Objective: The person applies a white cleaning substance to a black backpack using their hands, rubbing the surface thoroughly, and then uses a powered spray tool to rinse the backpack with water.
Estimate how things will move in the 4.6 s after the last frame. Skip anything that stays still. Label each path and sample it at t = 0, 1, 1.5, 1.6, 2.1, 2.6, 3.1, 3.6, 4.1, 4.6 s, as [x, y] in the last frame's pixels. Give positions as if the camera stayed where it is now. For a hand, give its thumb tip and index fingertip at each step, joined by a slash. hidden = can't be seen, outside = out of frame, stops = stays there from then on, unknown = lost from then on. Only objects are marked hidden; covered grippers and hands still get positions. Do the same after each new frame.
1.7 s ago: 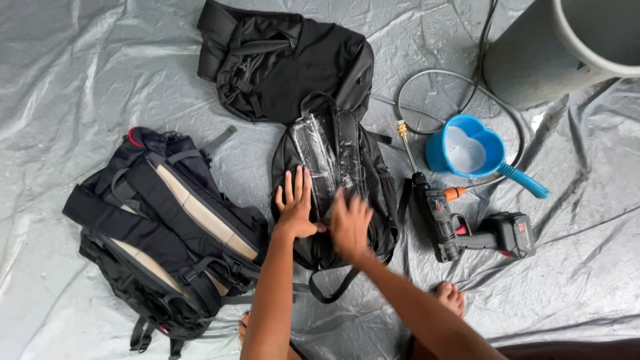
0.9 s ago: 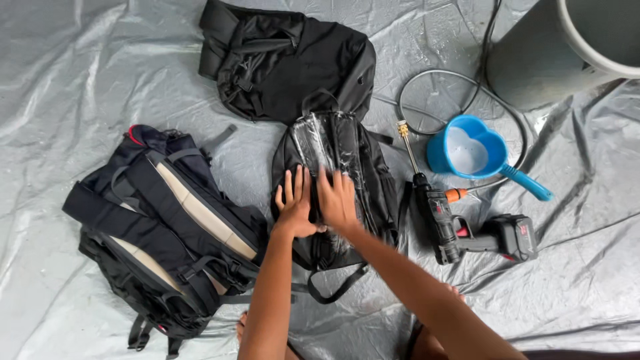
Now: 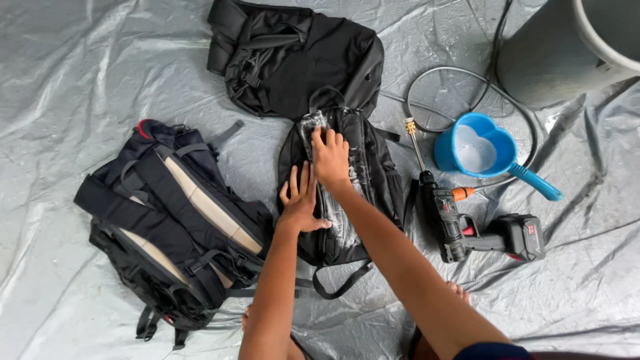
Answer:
small dark scrub brush: [323, 140] [342, 220] [339, 168] [340, 168] [342, 214] [339, 211] [329, 188] [328, 165] [335, 166] [338, 163]
left hand: [329, 223]/[315, 168] [327, 197]/[322, 158] [322, 189]/[327, 154] [326, 196]/[327, 164] [326, 201]/[327, 166] [319, 201]/[320, 159] [315, 207]/[320, 163] [318, 209]/[317, 167] [322, 207]/[319, 162] [316, 208]/[322, 160]
right hand: [312, 142]/[318, 128] [332, 216]/[341, 203] [325, 170]/[330, 154] [326, 168]/[333, 153] [332, 210]/[339, 193] [329, 209]/[335, 192] [318, 186]/[322, 170] [317, 165]/[322, 148] [324, 166]/[327, 148] [325, 198]/[329, 181]

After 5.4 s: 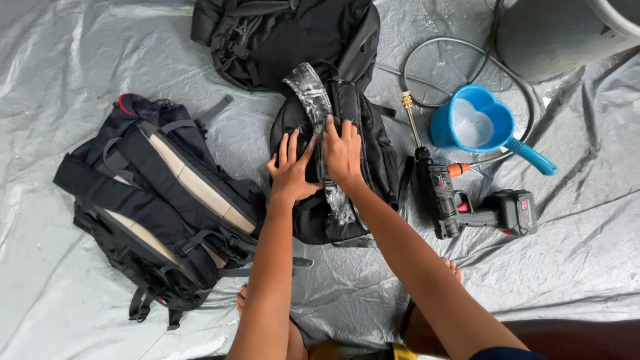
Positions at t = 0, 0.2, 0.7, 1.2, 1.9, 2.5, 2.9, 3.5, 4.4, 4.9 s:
soapy black backpack: [334, 163] [334, 162] [335, 162] [335, 165] [340, 162] [341, 163] [348, 162] [348, 162] [337, 159] [334, 157]
small dark scrub brush: [337, 133] [335, 135] [330, 141] [345, 153] [367, 169] [389, 158] [466, 119] [455, 110] [356, 188] [354, 156]
left hand: [319, 185]/[315, 137] [311, 184]/[316, 135] [317, 184]/[315, 139] [319, 187]/[316, 137] [345, 190]/[328, 170] [367, 209]/[351, 167] [417, 156]/[419, 129] [441, 161]/[459, 120] [350, 214]/[348, 165] [356, 210]/[346, 161]
right hand: [324, 134]/[329, 118] [321, 163]/[325, 148] [318, 141]/[322, 126] [336, 179]/[342, 162] [355, 168]/[362, 152] [374, 160]/[381, 140] [453, 125]/[479, 107] [452, 129]/[463, 107] [346, 185]/[352, 169] [344, 165]/[352, 145]

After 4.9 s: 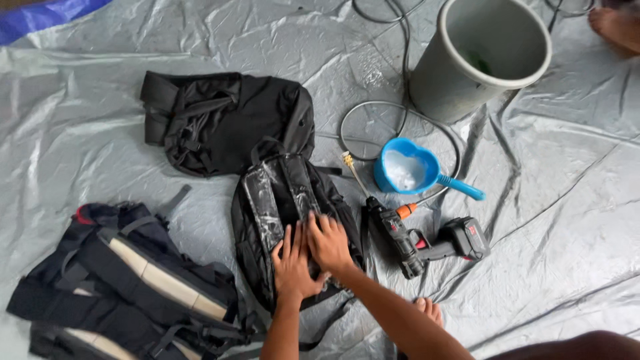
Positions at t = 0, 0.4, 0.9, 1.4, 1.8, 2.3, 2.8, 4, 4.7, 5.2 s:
small dark scrub brush: [314, 221] [309, 199] [307, 192] [305, 185] [304, 180] [312, 214] [320, 251] [304, 179] [300, 173] hidden
right hand: [306, 232]/[310, 212] [300, 202]/[303, 184] [320, 231]/[323, 216] [327, 255]/[326, 239] [294, 181]/[298, 167] [312, 234]/[312, 218] [311, 250]/[310, 233] [293, 180]/[298, 167] [291, 175]/[294, 161] [297, 193]/[297, 178]

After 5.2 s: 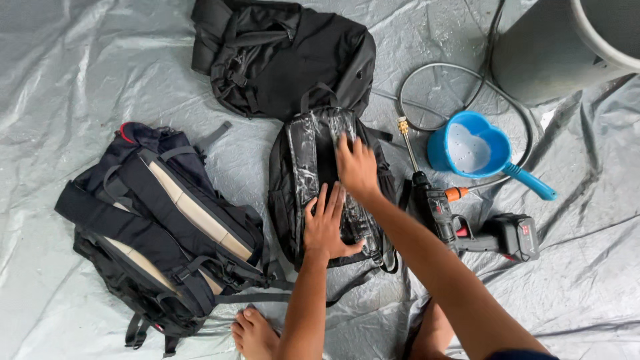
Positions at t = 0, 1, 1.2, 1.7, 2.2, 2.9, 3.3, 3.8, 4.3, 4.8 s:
small dark scrub brush: hidden hidden [367, 206] [357, 141] hidden hidden [346, 129] [364, 209] [357, 184] [351, 159]
left hand: [360, 242]/[345, 188] [361, 241]/[343, 188] [357, 247]/[345, 188] [361, 242]/[346, 188] [361, 242]/[346, 188] [355, 219]/[347, 188] [359, 223]/[355, 198] [353, 222]/[352, 194] [359, 220]/[348, 187] [359, 221]/[346, 188]
right hand: [338, 151]/[342, 134] [340, 132]/[347, 119] [355, 203]/[363, 188] [344, 141]/[353, 126] [350, 159]/[354, 146] [353, 186]/[357, 172] [336, 129]/[344, 113] [353, 208]/[357, 192] [351, 194]/[356, 177] [342, 160]/[348, 145]

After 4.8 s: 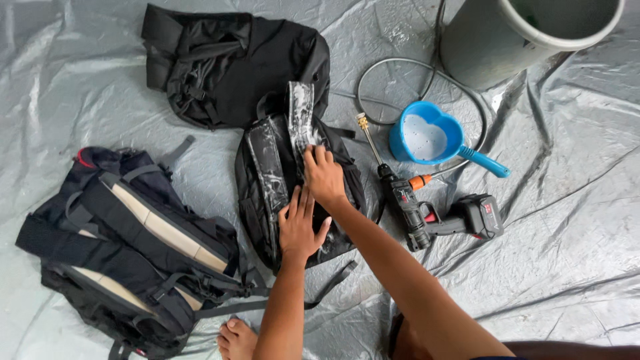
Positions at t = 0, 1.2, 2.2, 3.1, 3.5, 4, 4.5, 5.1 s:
right hand: [305, 162]/[309, 147] [320, 202]/[318, 185] [310, 173]/[315, 157] [330, 211]/[331, 193] [308, 177]/[310, 161] [319, 204]/[320, 187] [332, 225]/[332, 207] [337, 229]/[340, 215]

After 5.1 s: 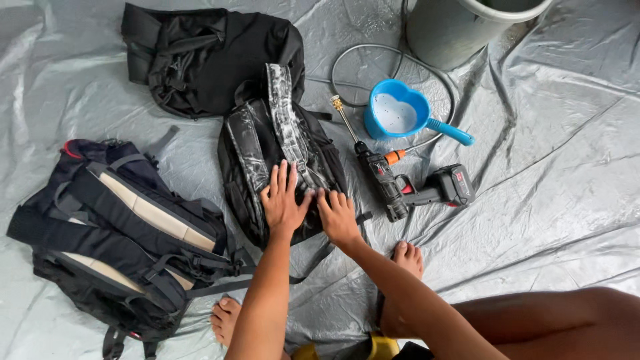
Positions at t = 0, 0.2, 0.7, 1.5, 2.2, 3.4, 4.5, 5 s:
small dark scrub brush: hidden hidden hidden hidden [322, 176] [319, 192] [316, 188] [312, 196]
left hand: [311, 191]/[295, 163] [311, 197]/[303, 171] [309, 196]/[304, 172] [312, 190]/[302, 166] [302, 161]/[304, 157] [303, 157]/[298, 160] [305, 151]/[289, 129] [305, 166]/[300, 141]
right hand: [319, 204]/[320, 190] [314, 196]/[317, 182] [303, 181]/[306, 166] [313, 211]/[315, 197] [315, 172]/[320, 157] [308, 192]/[313, 178] [305, 193]/[310, 177] [304, 196]/[306, 182]

